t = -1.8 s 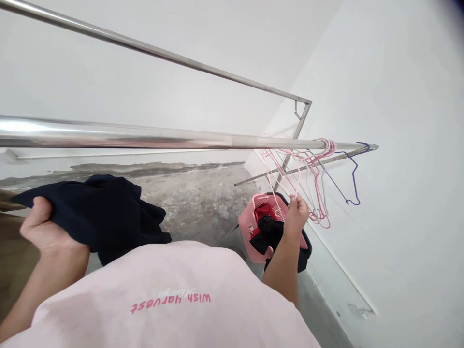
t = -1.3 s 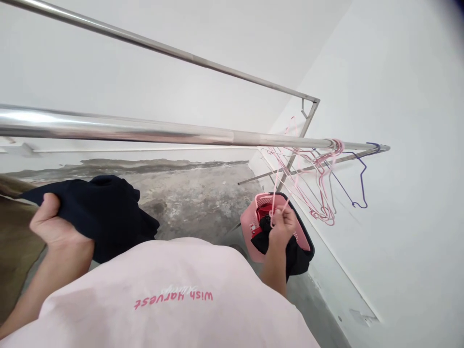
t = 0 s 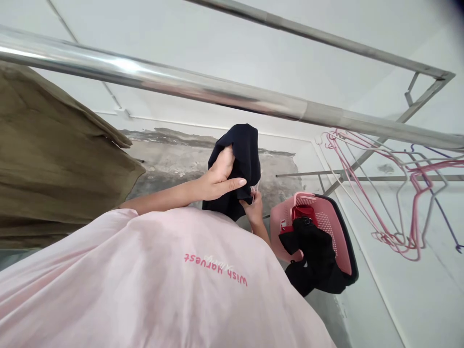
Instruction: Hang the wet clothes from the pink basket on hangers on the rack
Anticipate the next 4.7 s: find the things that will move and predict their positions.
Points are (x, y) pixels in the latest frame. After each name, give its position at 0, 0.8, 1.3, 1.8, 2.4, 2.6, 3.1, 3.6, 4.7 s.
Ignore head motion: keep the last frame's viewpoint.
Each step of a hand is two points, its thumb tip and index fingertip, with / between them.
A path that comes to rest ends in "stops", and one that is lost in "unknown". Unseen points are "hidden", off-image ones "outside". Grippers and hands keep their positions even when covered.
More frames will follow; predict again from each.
navy blue shirt: (238, 166) (233, 204) (238, 211) (238, 203) (203, 184) (203, 179) (212, 176) (225, 190) (221, 187)
light pink hanger: (254, 195) (261, 179) (261, 182) (271, 182) (261, 204) (260, 200) (251, 200) (241, 199) (259, 195)
left hand: (245, 186)/(240, 137) (211, 191)/(215, 177) (224, 202)/(222, 199) (221, 189)/(230, 173) (209, 161)/(208, 162) (208, 158)/(208, 160) (216, 156)/(217, 159) (229, 172)/(237, 168) (230, 181)/(232, 172)
right hand: (242, 200)/(249, 195) (252, 190)/(255, 191) (251, 200)/(252, 201) (260, 191)/(262, 193) (270, 205)/(269, 209) (268, 205)/(266, 212) (258, 203)/(261, 214) (247, 197)/(250, 207) (252, 190)/(251, 198)

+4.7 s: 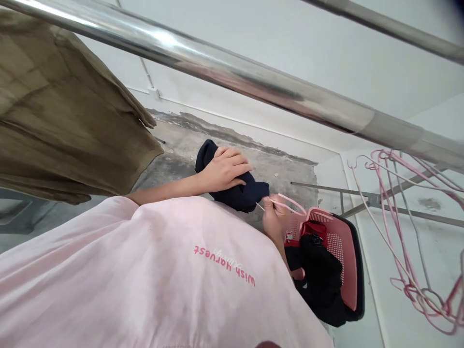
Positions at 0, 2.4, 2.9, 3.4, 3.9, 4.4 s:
navy blue shirt: (233, 186) (232, 187) (222, 178) (223, 180) (232, 193) (243, 179)
light pink hanger: (272, 203) (236, 175) (233, 162) (232, 172) (227, 185) (243, 161)
left hand: (244, 182)/(248, 173) (207, 169)/(208, 167) (202, 161)/(203, 157) (196, 160)/(199, 154) (210, 176)/(222, 168) (229, 196)/(231, 195)
right hand: (266, 196)/(262, 204) (287, 198)/(285, 196) unknown

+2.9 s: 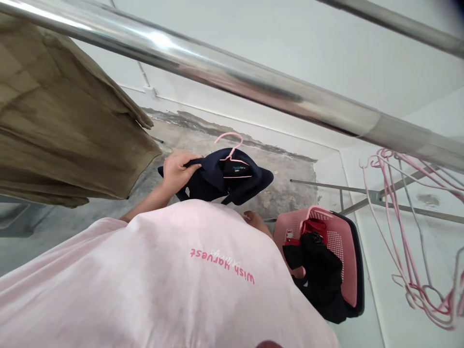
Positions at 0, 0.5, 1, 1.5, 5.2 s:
navy blue shirt: (221, 179) (221, 181) (230, 195) (241, 181) (82, 138)
light pink hanger: (232, 162) (231, 173) (226, 187) (242, 162) hidden
black buttoned garment: (321, 276) (321, 276) (321, 276) (321, 276) (333, 286)
left hand: (200, 163)/(201, 159) (193, 163)/(196, 157) (208, 178)/(221, 169) (228, 199)/(230, 197) (222, 189)/(224, 184)

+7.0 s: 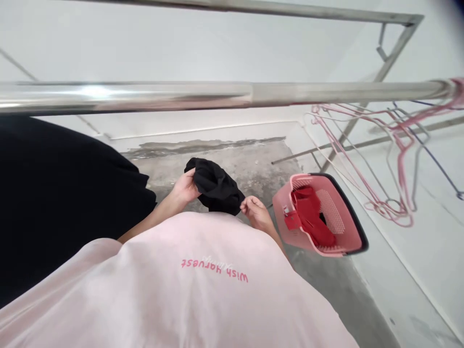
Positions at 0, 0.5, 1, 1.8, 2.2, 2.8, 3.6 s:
black buttoned garment: (216, 187) (202, 186) (210, 189) (186, 177) (197, 181) (222, 209) (222, 207)
left hand: (201, 171)/(206, 167) (200, 169)/(207, 170) (193, 164)/(198, 168) (178, 151)/(175, 150) (192, 161)/(177, 163) (205, 204)/(211, 196) (217, 206)/(221, 206)
right hand: (244, 200)/(243, 204) (230, 203)/(232, 189) (232, 202)/(235, 205) (225, 203)/(224, 197) (210, 203)/(210, 202) (226, 216)/(227, 210) (325, 188)/(326, 184)

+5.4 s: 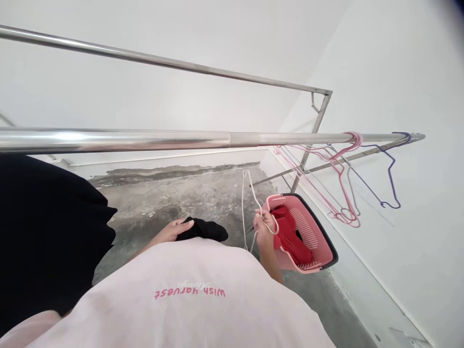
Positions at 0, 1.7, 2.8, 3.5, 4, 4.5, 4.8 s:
black buttoned garment: (203, 230) (212, 194) (237, 195) (228, 221) (234, 227) (233, 220) (184, 220)
white hanger: (253, 211) (240, 209) (244, 210) (237, 213) (233, 215) (223, 215) (188, 196)
left hand: (196, 221)/(200, 223) (195, 233)/(195, 231) (193, 229)/(191, 229) (198, 239)/(201, 230) (192, 226)/(190, 214) (200, 232)/(194, 233) (154, 216)/(154, 217)
right hand: (257, 214)/(256, 212) (252, 206)/(249, 210) (258, 195)/(250, 204) (240, 201)/(233, 204) (236, 201)/(229, 212) (213, 207)/(211, 217) (206, 220)/(204, 223)

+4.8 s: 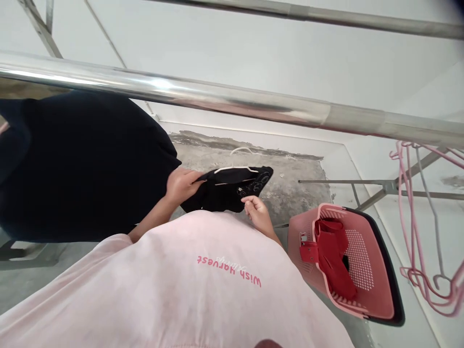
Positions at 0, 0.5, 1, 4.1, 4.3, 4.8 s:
black buttoned garment: (226, 190) (149, 177) (141, 183) (204, 188) stops
white hanger: (236, 170) (121, 142) (105, 127) hidden hidden hidden
red garment: (334, 256) (334, 256) (334, 256) (362, 247) (348, 251) (298, 230)
left hand: (204, 178)/(203, 178) (74, 176)/(68, 175) (84, 173)/(75, 171) (276, 217)/(276, 205) (290, 218)/(288, 216) unknown
right hand: (247, 200)/(243, 201) (233, 198)/(231, 205) (233, 197)/(231, 203) (301, 234)/(304, 232) (280, 225)/(274, 221) (329, 254)/(337, 254)

